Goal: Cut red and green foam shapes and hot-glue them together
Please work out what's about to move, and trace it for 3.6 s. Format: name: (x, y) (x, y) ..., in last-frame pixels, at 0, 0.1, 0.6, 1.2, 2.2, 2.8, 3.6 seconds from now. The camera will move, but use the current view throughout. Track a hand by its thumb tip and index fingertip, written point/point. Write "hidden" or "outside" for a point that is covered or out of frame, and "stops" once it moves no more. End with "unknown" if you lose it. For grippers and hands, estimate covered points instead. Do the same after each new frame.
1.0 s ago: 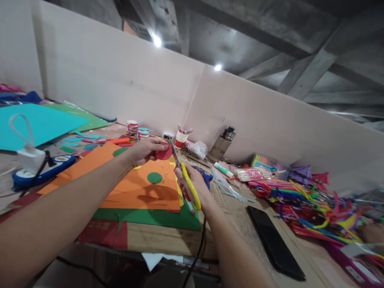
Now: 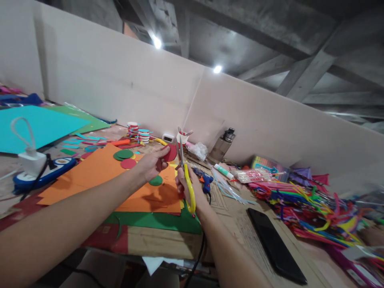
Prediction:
yellow-handled scissors: (185, 170) (188, 169) (199, 169) (191, 171) (179, 188) (180, 197) (180, 197)
red foam circle: (170, 153) (171, 154) (178, 166) (163, 155) hidden (147, 151) (134, 135)
green foam circle: (124, 154) (124, 154) (124, 154) (124, 154) hidden (144, 155) (136, 134)
left hand: (172, 148)/(169, 148) (173, 149)/(170, 149) (181, 161)/(180, 161) (169, 154)/(166, 155) unknown
right hand: (178, 168)/(177, 171) (180, 167)/(179, 169) (185, 169)/(192, 162) (181, 168)/(184, 167) (177, 191)/(184, 179) (155, 182)/(157, 172) (161, 172)/(163, 178)

